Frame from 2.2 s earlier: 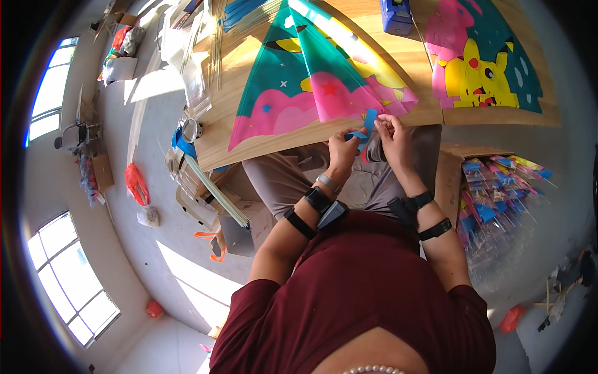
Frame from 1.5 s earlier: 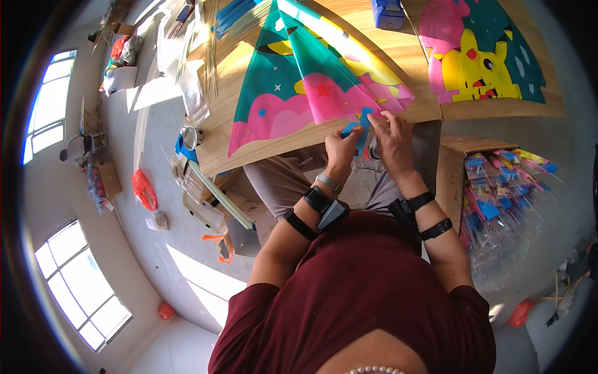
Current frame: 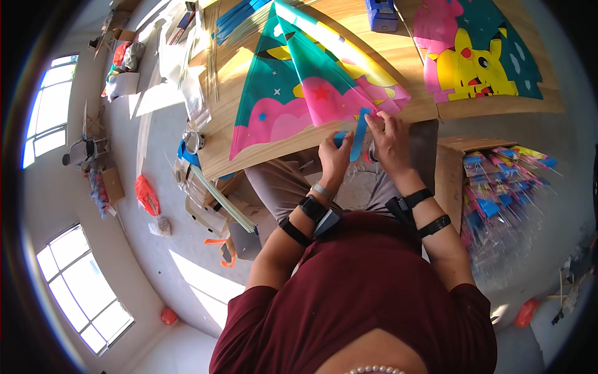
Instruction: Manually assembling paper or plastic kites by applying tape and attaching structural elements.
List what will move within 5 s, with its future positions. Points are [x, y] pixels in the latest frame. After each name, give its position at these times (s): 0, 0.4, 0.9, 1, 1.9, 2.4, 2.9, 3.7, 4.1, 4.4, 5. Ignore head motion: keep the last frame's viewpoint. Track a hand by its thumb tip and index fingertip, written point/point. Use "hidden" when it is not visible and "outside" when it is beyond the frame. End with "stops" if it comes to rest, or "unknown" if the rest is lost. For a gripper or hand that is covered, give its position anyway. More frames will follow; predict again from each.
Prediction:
blue ribbon strip: [359, 137] [364, 124] [369, 119] [368, 119] [367, 124] [370, 126] [372, 125] [370, 125] stops
piece of clear tape: hidden hidden hidden hidden hidden hidden hidden [398, 24] [398, 43] [383, 85] [372, 112]
left hand: [353, 133]/[352, 136] [353, 146]/[360, 121] [358, 144]/[363, 117] stops
right hand: [378, 135]/[369, 116] [380, 135]/[370, 116] [383, 136]/[371, 117] [383, 136]/[371, 117] [406, 79]/[406, 69] [396, 9]/[398, 13] [395, 8]/[401, 11] [393, 21]/[393, 25] [399, 42]/[398, 46] [395, 80]/[386, 82] [382, 109]/[373, 111]

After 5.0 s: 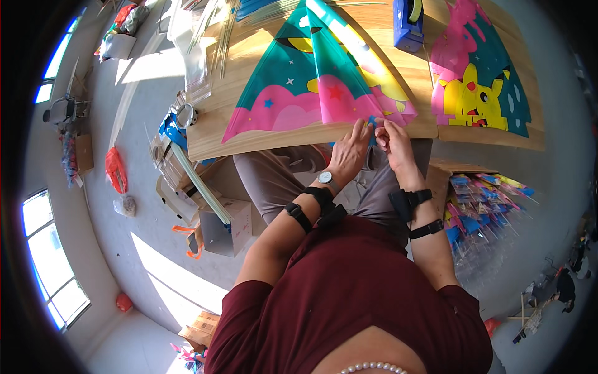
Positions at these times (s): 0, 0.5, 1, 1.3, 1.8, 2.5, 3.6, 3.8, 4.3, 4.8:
right hand: [388, 120]/[377, 120] [384, 120]/[374, 120] [383, 121]/[374, 121] [382, 121]/[373, 122] [381, 122]/[375, 120] [381, 111]/[385, 110] [380, 112]/[379, 110] [379, 112]/[381, 110] [380, 113]/[382, 109] [379, 118]/[381, 116]

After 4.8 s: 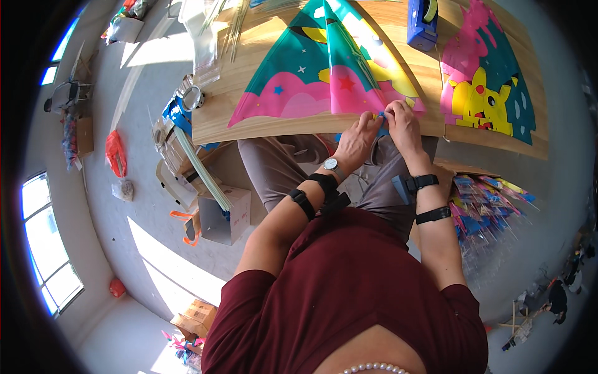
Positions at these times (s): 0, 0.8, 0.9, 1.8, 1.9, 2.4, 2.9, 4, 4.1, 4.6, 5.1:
blue ribbon strip: [382, 123] [379, 135] [377, 138] [387, 166] [386, 167] [392, 174] [400, 170] [407, 166] [407, 156] [420, 152] [420, 149]
piece of clear tape: [383, 112] hidden hidden [414, 144] [413, 145] [410, 158] [428, 162] [429, 164] [429, 165] [439, 147] [439, 142]
left hand: [369, 137]/[382, 118] [366, 122]/[376, 104] [364, 118]/[375, 102] [403, 142]/[404, 143] [402, 143]/[405, 144] [402, 140]/[406, 141] [414, 163]/[416, 153] [403, 166]/[414, 156] [403, 163]/[410, 149] [419, 168]/[417, 152] [413, 161]/[414, 150]
right hand: [387, 113]/[390, 111] [390, 121]/[390, 117] [394, 125]/[396, 122] [424, 146]/[428, 141] [424, 147]/[427, 142] [424, 168]/[415, 165] [435, 170]/[428, 170] [434, 171]/[428, 171] [433, 172]/[427, 171] [444, 146]/[447, 143] [443, 143]/[444, 141]

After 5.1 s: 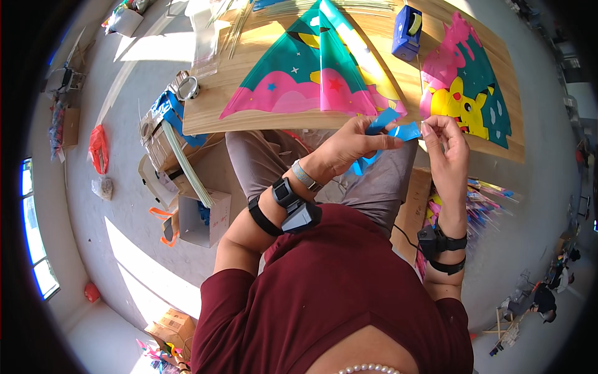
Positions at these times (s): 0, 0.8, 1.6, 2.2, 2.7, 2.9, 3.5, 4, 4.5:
blue ribbon strip: [404, 133] [386, 141] [386, 145] [385, 145] [379, 141] [378, 140] [359, 138] [350, 141] [337, 140]
piece of clear tape: [420, 126] [415, 122] [410, 122] [392, 129] [400, 116] [403, 116] [398, 111] [367, 104] [385, 106]
left hand: [397, 144]/[398, 135] [403, 118]/[404, 108] [403, 118]/[403, 115] [382, 146]/[382, 140] [365, 118]/[369, 111] [360, 107]/[367, 96] [363, 110]/[366, 90] [368, 114]/[370, 97] [355, 112]/[352, 88]
right hand: [424, 126]/[424, 126] [417, 130]/[426, 111] [412, 128]/[412, 125] [397, 132]/[394, 130] [403, 122]/[399, 120] [409, 125]/[407, 123] [404, 123]/[406, 120] [374, 107]/[376, 104] [386, 112]/[384, 109]

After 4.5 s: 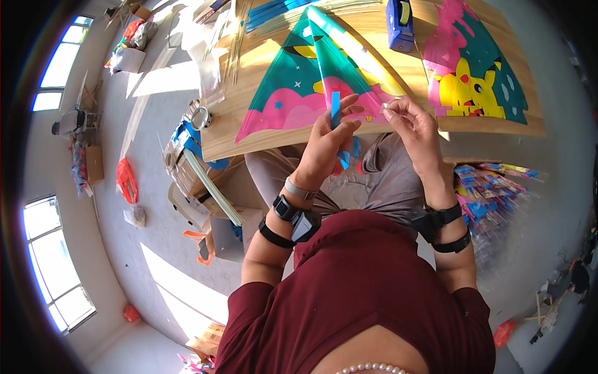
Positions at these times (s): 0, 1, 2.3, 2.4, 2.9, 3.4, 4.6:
blue ribbon strip: [344, 150] [373, 135] [371, 131] [371, 131] [371, 130] [370, 129] [376, 119]
left hand: [356, 119]/[351, 94] [373, 130]/[376, 135] [371, 124]/[372, 131] [371, 124]/[372, 130] [370, 124]/[371, 130] [365, 137]/[359, 135] [368, 142]/[374, 123]
right hand: [387, 113]/[385, 110] [387, 118]/[394, 106] [395, 120]/[397, 104] [396, 119]/[398, 103] [388, 120]/[388, 103] [385, 125]/[385, 104] [384, 117]/[380, 116]

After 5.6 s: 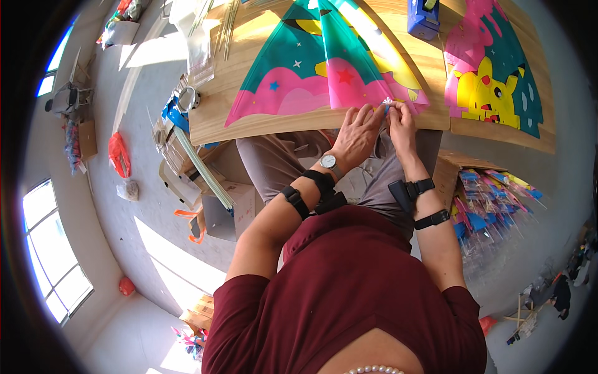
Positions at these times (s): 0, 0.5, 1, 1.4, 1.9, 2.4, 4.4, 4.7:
blue ribbon strip: [386, 111] [386, 109] [384, 111] [385, 109] [382, 115] [378, 120] [365, 157] [360, 179]
left hand: [372, 133]/[383, 114] [373, 134]/[383, 115] [371, 134]/[382, 114] [369, 134]/[383, 120] [372, 133]/[390, 114] [344, 167]/[353, 162] [331, 180]/[337, 141] [341, 206]/[336, 148]
right hand: [391, 107]/[388, 105] [393, 106]/[395, 98] [384, 101]/[402, 95] [383, 96]/[404, 96] [380, 94]/[401, 94] [399, 92]/[404, 95] [368, 178]/[349, 178] [400, 153]/[354, 139]

